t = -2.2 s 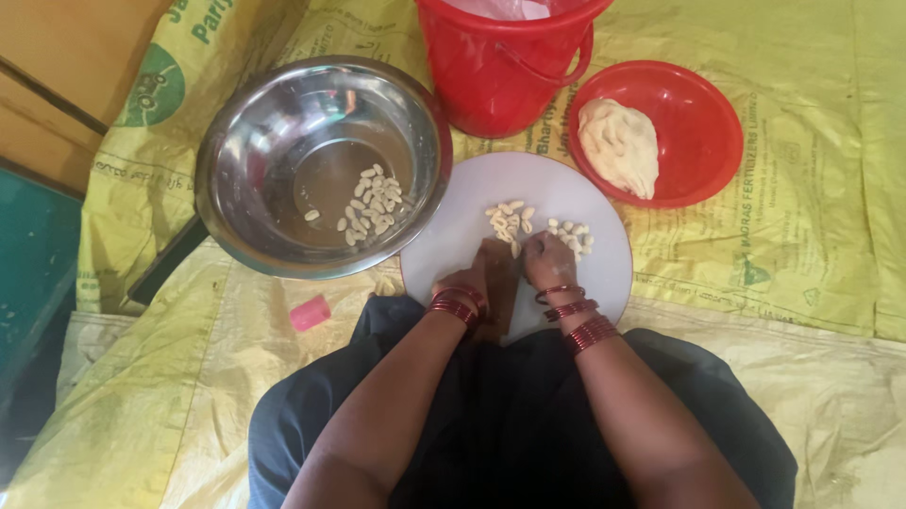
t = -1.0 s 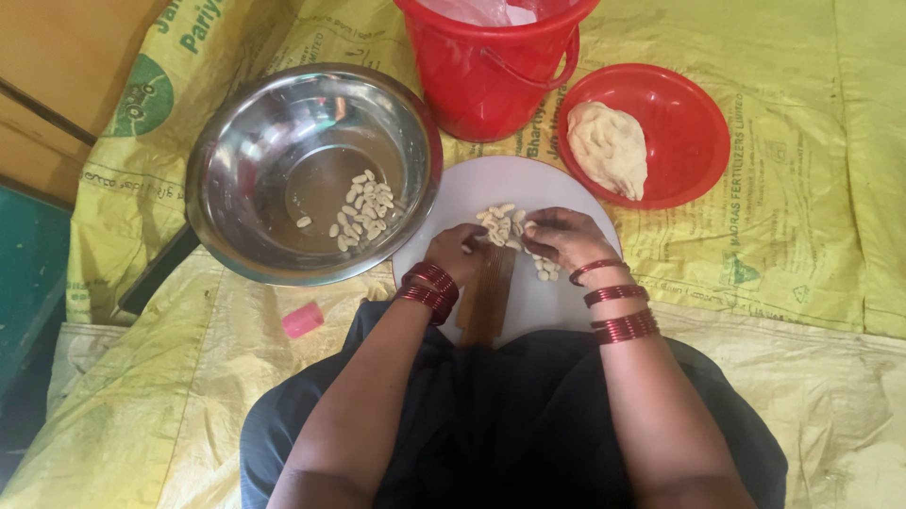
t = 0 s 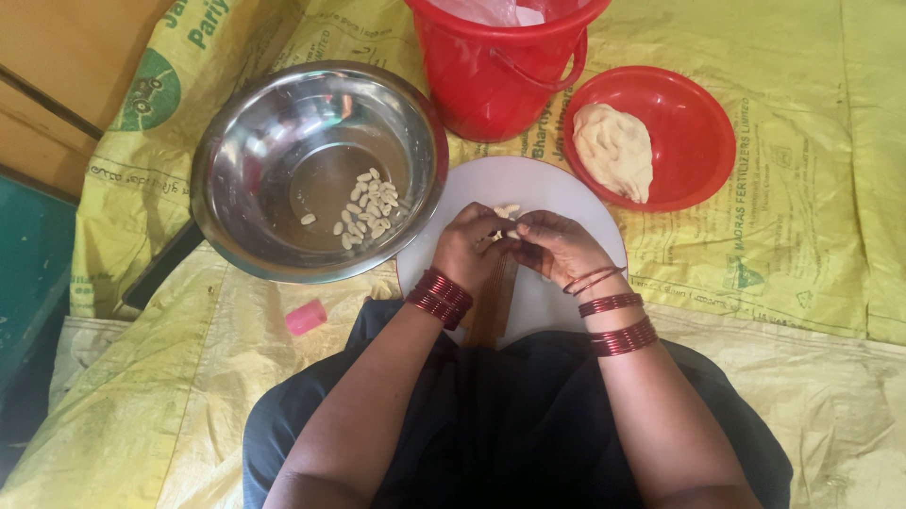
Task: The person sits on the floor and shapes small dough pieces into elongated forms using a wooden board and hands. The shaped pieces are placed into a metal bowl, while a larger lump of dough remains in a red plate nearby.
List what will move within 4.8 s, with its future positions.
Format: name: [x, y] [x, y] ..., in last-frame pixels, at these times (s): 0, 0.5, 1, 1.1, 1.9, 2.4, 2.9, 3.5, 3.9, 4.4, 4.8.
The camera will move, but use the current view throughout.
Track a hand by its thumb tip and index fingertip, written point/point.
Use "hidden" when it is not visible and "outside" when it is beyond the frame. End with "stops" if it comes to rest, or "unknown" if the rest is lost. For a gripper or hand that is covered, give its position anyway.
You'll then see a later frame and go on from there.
wooden board: [491, 300] [491, 300] [491, 300] [491, 300] [491, 300] [491, 300] [486, 294] [474, 294] stops
small dough piece: [511, 233] [509, 233] [485, 232] [499, 232] [502, 233] [502, 233] [520, 230] [499, 250] [487, 262] [472, 275] [472, 280]
left hand: [512, 241]/[509, 224] [511, 246]/[515, 216] [508, 246]/[489, 224] [509, 248]/[498, 225] [512, 252]/[502, 218] [512, 248]/[504, 223] [480, 258]/[488, 245] [460, 278]/[457, 271] [465, 276]/[462, 262] [470, 276]/[468, 248] [467, 280]/[470, 256]
right hand: [528, 225]/[523, 224] [521, 227]/[513, 217] [565, 201]/[558, 192] [537, 217]/[530, 212] [518, 225]/[508, 219] [519, 226]/[508, 217] [526, 231]/[523, 227] [491, 291]/[490, 271] [492, 293]/[491, 277] stops

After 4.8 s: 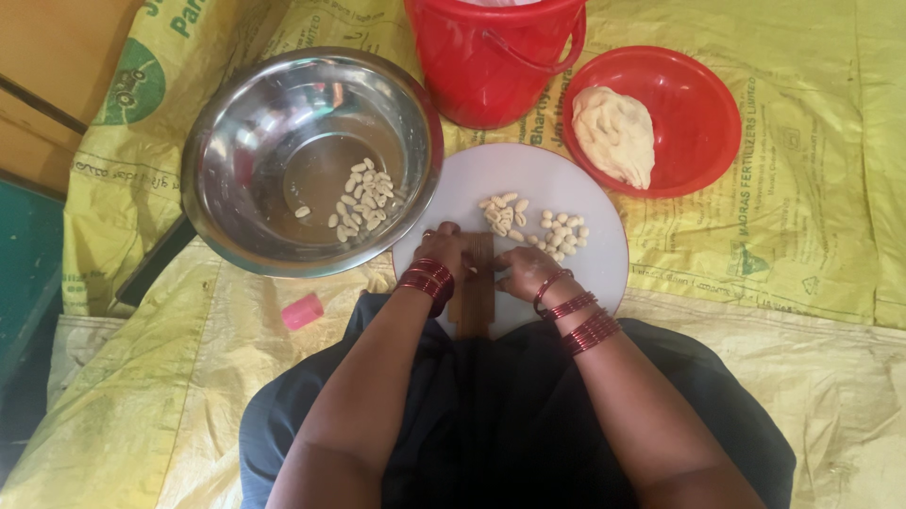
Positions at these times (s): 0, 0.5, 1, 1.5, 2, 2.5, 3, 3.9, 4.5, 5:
small dough piece: hidden hidden hidden hidden hidden [471, 279] [474, 273] [469, 237] [457, 215] [457, 214]
left hand: [468, 269]/[470, 245] [472, 259]/[464, 232] [468, 239]/[464, 233] [452, 214]/[446, 227] [448, 215]/[452, 229] [456, 225]/[452, 229] [476, 280]/[464, 228] [465, 217]/[457, 225] [454, 214]/[443, 223] [462, 231]/[466, 229]
right hand: [497, 287]/[494, 269] [500, 295]/[489, 275] [500, 294]/[492, 274] [582, 225]/[584, 221] [558, 249]/[559, 244] [473, 282]/[469, 270] [483, 286]/[498, 249] [492, 293]/[501, 256] [532, 250]/[532, 235] [488, 260]/[494, 248]

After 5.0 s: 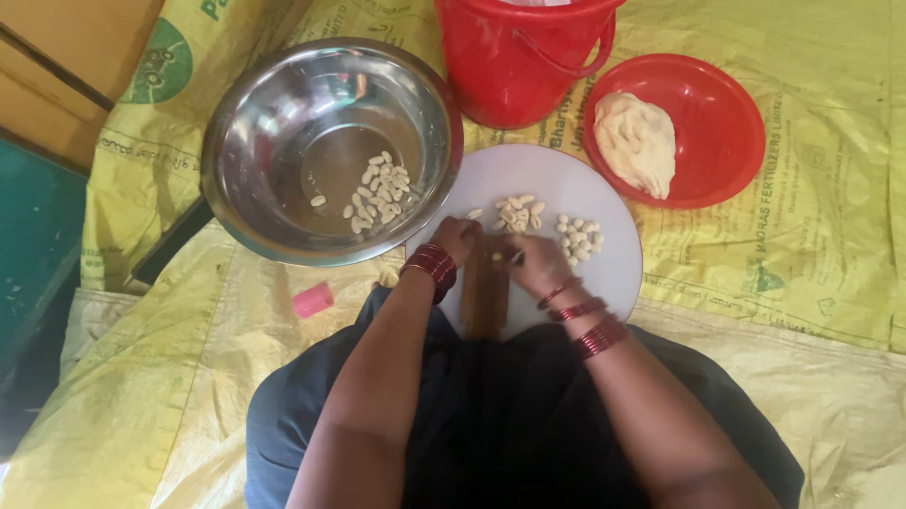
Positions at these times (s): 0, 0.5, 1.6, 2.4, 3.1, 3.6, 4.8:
small dough piece: [497, 256] hidden [484, 241] [478, 213] stops
small dough piece: hidden hidden hidden hidden [484, 276] [483, 268] [485, 224]
left hand: [473, 231]/[477, 230] [482, 267]/[475, 225] [477, 249]/[468, 228] [465, 217]/[464, 222] [476, 258]/[470, 226] [480, 266]/[473, 229] [474, 251]/[460, 226]
right hand: [498, 263]/[505, 250] [495, 297]/[514, 262] [497, 299]/[515, 268] [543, 256]/[540, 250] [489, 289]/[480, 253] [494, 295]/[511, 263] [491, 300]/[509, 272]

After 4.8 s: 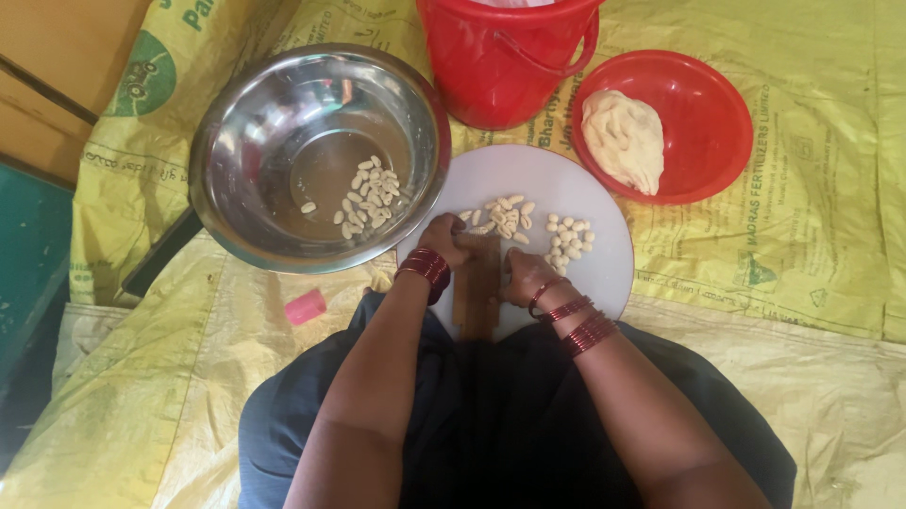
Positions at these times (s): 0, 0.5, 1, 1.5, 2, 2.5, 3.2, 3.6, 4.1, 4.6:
wooden board: [477, 286] [479, 284] [479, 284] [479, 285] [477, 288] [476, 286] [475, 281] [475, 280] [465, 324] [465, 324]
small dough piece: hidden hidden [529, 227] [485, 270] [480, 269] [482, 264] [478, 235] [475, 219] hidden hidden
left hand: [475, 253]/[460, 229] [469, 226]/[460, 230] [463, 221]/[459, 227] [467, 244]/[468, 227] [478, 262]/[466, 228] [480, 264]/[467, 228] [469, 238]/[456, 234] [467, 211]/[460, 217] [466, 198]/[463, 199] [409, 184]/[473, 193]
right hand: [492, 303]/[510, 274] [554, 226]/[552, 199] [532, 233]/[520, 223] [498, 279]/[503, 253] [490, 273]/[495, 260] [489, 288]/[500, 265] [489, 290]/[506, 275] [487, 290]/[504, 275] [580, 212]/[582, 204] [544, 227]/[545, 216]

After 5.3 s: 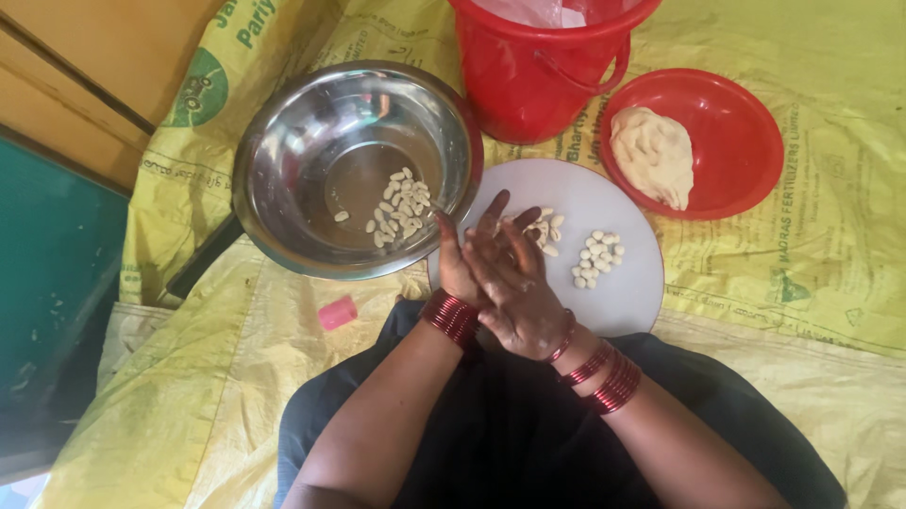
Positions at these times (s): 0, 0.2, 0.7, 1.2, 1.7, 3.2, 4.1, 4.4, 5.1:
left hand: [428, 209]/[509, 189] [392, 203]/[473, 172] [422, 209]/[504, 187] [431, 207]/[513, 185] [430, 206]/[513, 187] [437, 207]/[522, 192] [417, 206]/[500, 185] [394, 200]/[474, 171] [395, 199]/[477, 170]
right hand: [482, 309]/[470, 245] [483, 312]/[475, 253] [486, 309]/[484, 235] [493, 302]/[497, 229] [487, 306]/[489, 230] [478, 311]/[481, 234] [486, 299]/[494, 226] [469, 325]/[469, 250] [481, 307]/[484, 234]

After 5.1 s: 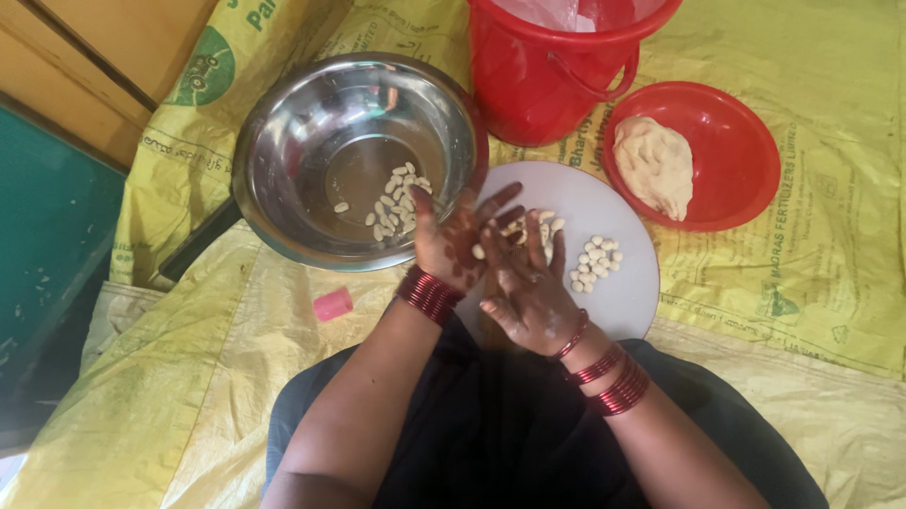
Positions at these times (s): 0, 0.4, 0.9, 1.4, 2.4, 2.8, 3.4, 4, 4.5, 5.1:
wooden board: [494, 328] [500, 311] [505, 296] [506, 280] [524, 270] [525, 286] [523, 298] [522, 296] [515, 292] [514, 293]
small dough piece: hidden hidden hidden hidden hidden hidden [523, 279] [522, 238] stops
left hand: [405, 188]/[486, 166] [411, 189]/[486, 172] [519, 256]/[487, 228] [523, 328]/[492, 263] [530, 319]/[512, 263] [529, 337]/[507, 294] [523, 354]/[505, 294] [518, 352]/[497, 276] [509, 345]/[489, 271] [507, 346]/[491, 272]
right hand: [483, 300]/[490, 229] [487, 293]/[470, 252] [540, 260]/[548, 248] [576, 246]/[580, 239] [580, 236]/[583, 230] [578, 237]/[582, 230] [522, 283]/[529, 278] [569, 239]/[560, 235] [584, 261]/[575, 252] [556, 262]/[556, 255]

